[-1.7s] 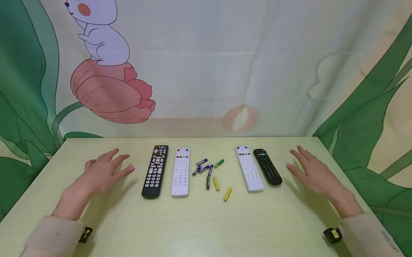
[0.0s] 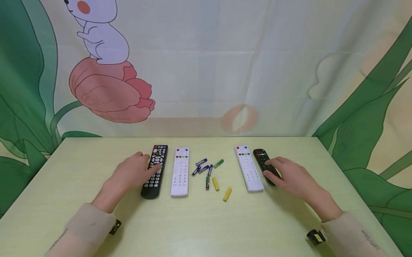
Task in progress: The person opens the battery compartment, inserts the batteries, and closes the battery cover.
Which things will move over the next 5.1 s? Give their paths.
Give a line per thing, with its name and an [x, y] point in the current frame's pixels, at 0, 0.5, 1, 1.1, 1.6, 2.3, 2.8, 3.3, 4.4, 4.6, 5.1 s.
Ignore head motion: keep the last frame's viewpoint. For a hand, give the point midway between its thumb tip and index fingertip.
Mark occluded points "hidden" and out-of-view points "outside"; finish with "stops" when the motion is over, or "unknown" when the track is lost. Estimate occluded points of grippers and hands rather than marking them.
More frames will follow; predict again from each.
large black remote control: [155, 171] [155, 170] [155, 168] [155, 168] [154, 162] [155, 153] [156, 150] [165, 145] [186, 152] [190, 154] [197, 157]
left hand: [156, 160] [160, 167] [158, 165] [158, 164] [156, 157] [157, 148] [158, 144] [165, 137] [183, 144] [188, 146] [194, 150]
right hand: [254, 164] [247, 166] [241, 168] [240, 168] [236, 170] [235, 172] [235, 172] [228, 172] [212, 175] [209, 174] [205, 173]

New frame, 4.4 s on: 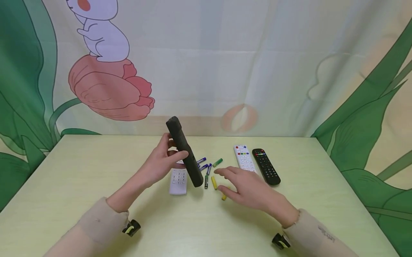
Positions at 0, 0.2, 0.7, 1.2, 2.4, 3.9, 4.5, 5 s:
large black remote control: [185, 151] [189, 153] [196, 156] [199, 157] [200, 155] stops
left hand: [182, 143] [187, 145] [193, 149] [195, 149] [191, 142] [191, 138] stops
right hand: [210, 174] [208, 173] [204, 172] [204, 172] [203, 169] [201, 166] stops

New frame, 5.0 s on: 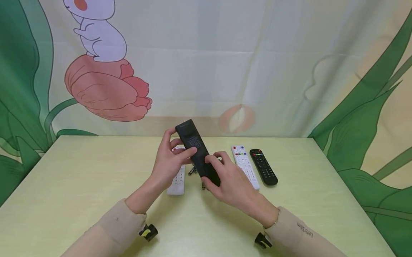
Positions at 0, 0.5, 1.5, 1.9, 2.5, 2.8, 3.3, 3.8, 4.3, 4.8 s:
large black remote control: [198, 153] [196, 152] [194, 154] [191, 154] stops
black battery cover: [209, 171] [210, 170] [215, 169] [220, 177] [223, 195] [223, 203] [224, 209] [227, 211] stops
left hand: [187, 137] [184, 135] [181, 134] stops
right hand: [200, 165] [200, 164] [206, 163] [209, 171] [213, 190] [215, 198] [216, 204] [215, 198] [215, 191] [214, 193]

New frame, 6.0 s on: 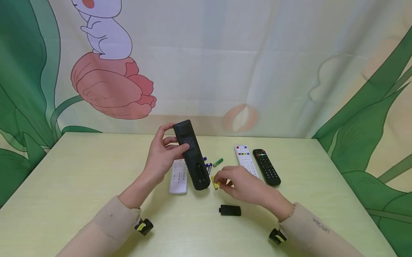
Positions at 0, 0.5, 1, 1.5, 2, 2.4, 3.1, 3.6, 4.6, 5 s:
yellow battery: [218, 183] [218, 181] [216, 179] [213, 176] [213, 172] [212, 168] [212, 170] [211, 171] stops
right hand: [212, 180] [211, 175] [210, 173] [206, 171] [207, 169] [207, 168] [208, 169] [206, 168] [207, 165] [208, 166]

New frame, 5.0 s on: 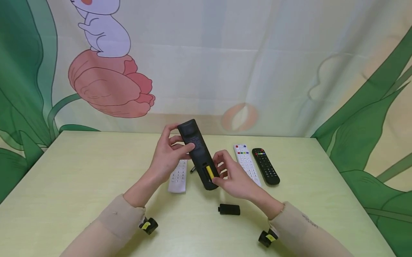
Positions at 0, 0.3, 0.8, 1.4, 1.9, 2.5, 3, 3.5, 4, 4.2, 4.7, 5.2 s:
large black remote control: [199, 155] [197, 156] [195, 156] [192, 158] [191, 158] [192, 158] [192, 160] [193, 160] stops
yellow battery: [210, 173] [207, 173] [205, 174] [202, 176] [201, 177] [201, 177] [201, 179] [202, 179] [202, 179] [203, 179] [203, 179] [206, 182]
yellow battery: [215, 186] [215, 186] [215, 186] [215, 186] [213, 179] [213, 176] [216, 175] [216, 173] [216, 170] [215, 168] [210, 168] [204, 174]

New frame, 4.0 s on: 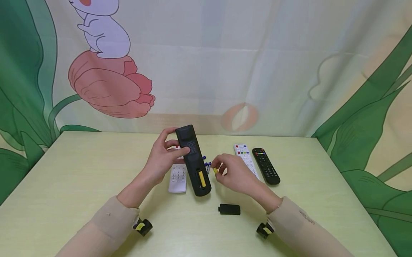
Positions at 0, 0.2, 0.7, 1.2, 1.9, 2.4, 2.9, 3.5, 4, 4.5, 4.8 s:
yellow battery: [202, 179] [203, 179] [203, 179] [206, 182] [207, 182] stops
yellow battery: [216, 171] [215, 169] [210, 169] [204, 175] [203, 180] stops
right hand: [209, 166] [209, 165] [204, 165] [200, 168] [199, 170] [199, 169] [202, 161] stops

